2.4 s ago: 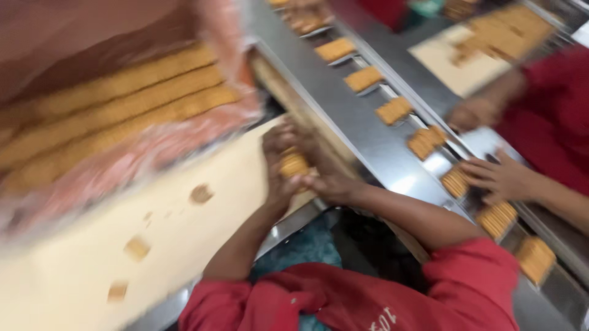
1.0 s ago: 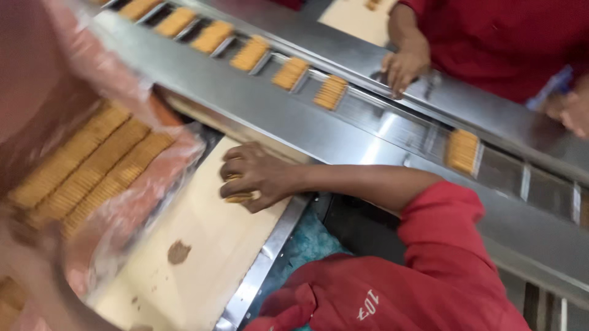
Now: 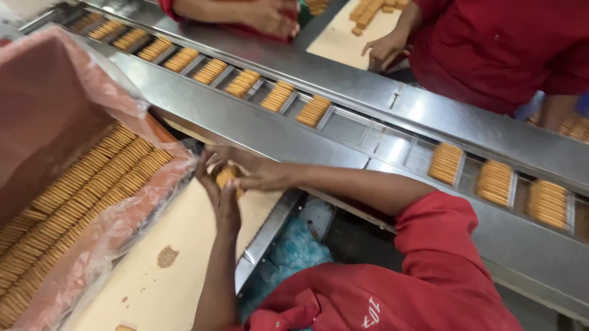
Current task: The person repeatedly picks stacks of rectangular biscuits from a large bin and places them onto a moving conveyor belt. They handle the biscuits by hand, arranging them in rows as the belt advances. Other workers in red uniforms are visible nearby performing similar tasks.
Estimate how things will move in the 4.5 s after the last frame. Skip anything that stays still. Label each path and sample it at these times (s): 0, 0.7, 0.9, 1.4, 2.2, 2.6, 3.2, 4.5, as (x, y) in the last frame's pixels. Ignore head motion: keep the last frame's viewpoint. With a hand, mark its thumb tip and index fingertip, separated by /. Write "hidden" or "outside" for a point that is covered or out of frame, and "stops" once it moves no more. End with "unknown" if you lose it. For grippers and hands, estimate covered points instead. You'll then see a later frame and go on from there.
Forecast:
stack of biscuits: hidden hidden hidden (53, 182) (220, 190) (222, 192) (258, 132) hidden
stack of biscuits: hidden hidden hidden hidden hidden (79, 162) (206, 235) hidden
left hand: (228, 184)/(206, 161) (240, 175)/(235, 166) (122, 187)/(109, 178) (71, 175)/(40, 171) (145, 150)/(110, 140) (99, 153)/(73, 145) (226, 239)/(221, 227) (192, 156)/(188, 150)
right hand: (236, 176)/(220, 148) (316, 116)/(314, 111) (278, 137)/(269, 130) (228, 203)/(220, 200) (223, 201)/(209, 189) (226, 202)/(208, 190) (254, 161)/(246, 149) (259, 99)/(258, 90)

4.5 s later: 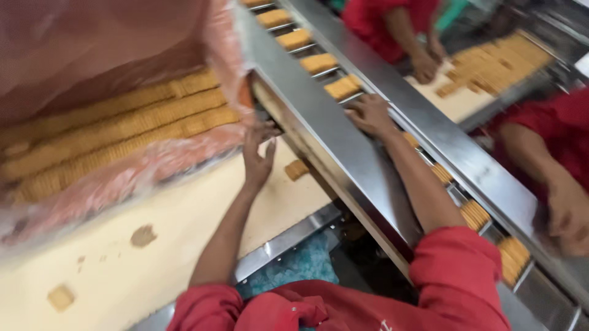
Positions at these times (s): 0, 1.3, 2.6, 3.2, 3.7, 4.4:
row of biscuits: hidden hidden (255, 192) (250, 187) (267, 186) (246, 187)
stack of biscuits: hidden hidden (31, 178) (31, 171) (59, 151) (359, 208)
left hand: (272, 138)/(271, 131) (287, 207)/(265, 159) (52, 175)/(39, 159) (69, 168)/(47, 156) (82, 161)/(54, 148) (324, 214)/(313, 163)
right hand: (347, 113)/(349, 105) (287, 212)/(271, 181) (288, 200)/(280, 192) (283, 193)/(271, 186) (290, 195)/(277, 177) (355, 220)/(354, 197)

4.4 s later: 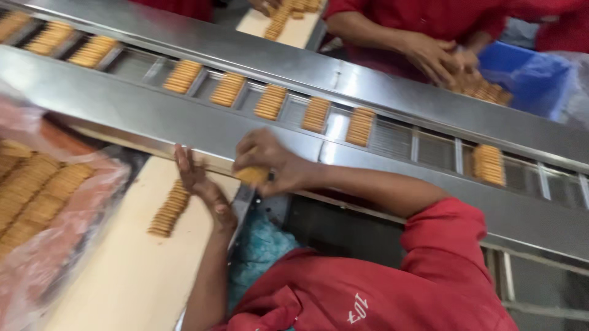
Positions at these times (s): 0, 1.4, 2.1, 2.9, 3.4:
stack of biscuits: hidden outside (193, 180) hidden hidden
left hand: (220, 203)/(180, 161) outside (174, 181)/(140, 142) outside outside
right hand: (257, 187)/(243, 168) (181, 194)/(164, 192) (197, 191)/(171, 172) (227, 88)/(222, 82) (150, 155)/(126, 139)

